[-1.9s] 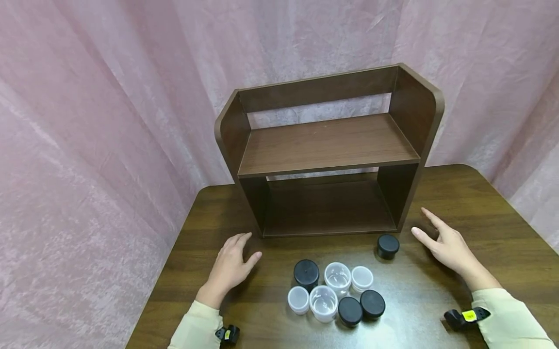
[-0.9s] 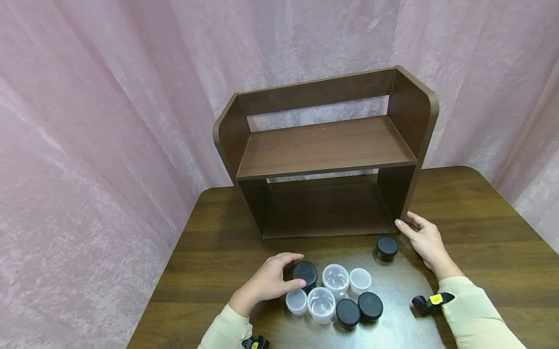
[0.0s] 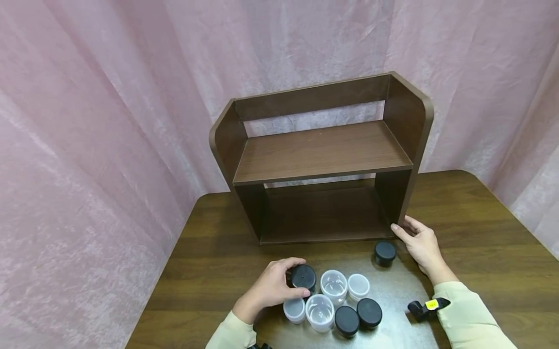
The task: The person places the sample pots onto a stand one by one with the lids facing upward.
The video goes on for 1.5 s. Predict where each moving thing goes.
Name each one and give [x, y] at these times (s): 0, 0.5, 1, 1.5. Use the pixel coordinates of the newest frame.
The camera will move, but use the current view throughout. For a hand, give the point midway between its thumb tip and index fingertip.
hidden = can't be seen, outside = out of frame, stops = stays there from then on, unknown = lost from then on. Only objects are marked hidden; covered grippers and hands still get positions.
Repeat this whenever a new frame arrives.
large black sample pot: [303, 278] [299, 263] [309, 234] [346, 189]
left hand: [305, 275] [300, 261] [310, 232] [344, 184]

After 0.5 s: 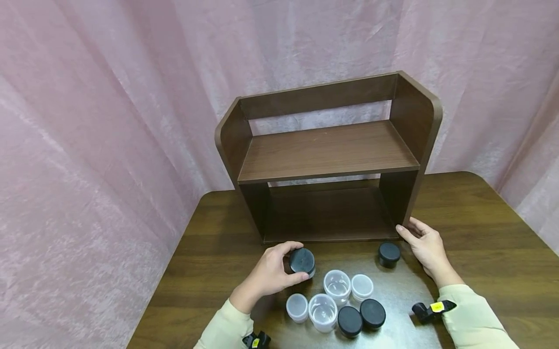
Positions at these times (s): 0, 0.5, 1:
large black sample pot: [302, 263] [314, 234] [351, 189]
left hand: [304, 260] [315, 232] [350, 184]

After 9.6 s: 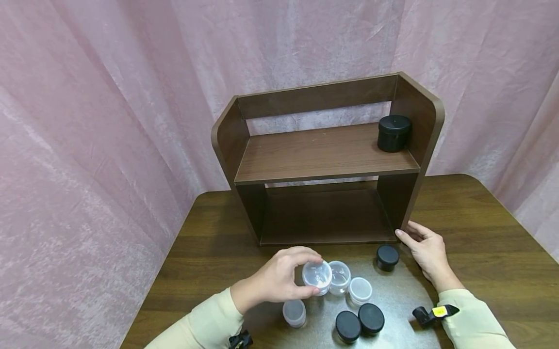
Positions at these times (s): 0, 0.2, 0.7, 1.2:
large clear sample pot: [317, 277] [318, 273] [327, 256] [344, 228]
left hand: [318, 275] [319, 272] [327, 255] [344, 228]

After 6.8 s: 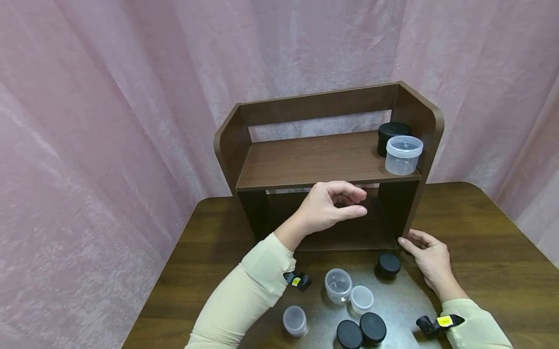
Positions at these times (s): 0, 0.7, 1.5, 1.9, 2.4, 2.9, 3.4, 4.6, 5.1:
large clear sample pot: [338, 285] [338, 285] [339, 285] [338, 286] [339, 286] [338, 273] [338, 261] [348, 203] [358, 162]
left hand: [361, 205] [335, 265] [336, 280] [335, 282] [336, 281] [334, 267] [332, 255] [340, 196] [349, 157]

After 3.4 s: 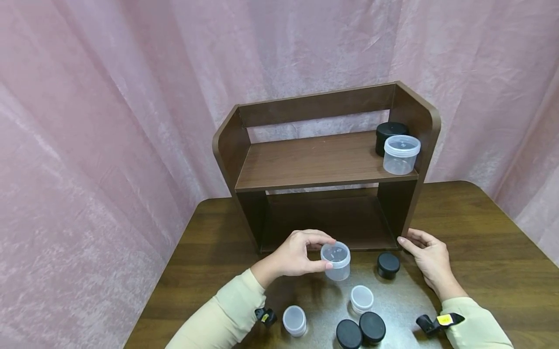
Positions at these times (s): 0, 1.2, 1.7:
large clear sample pot: [336, 261] [345, 203] [355, 162]
left hand: [331, 255] [338, 196] [346, 157]

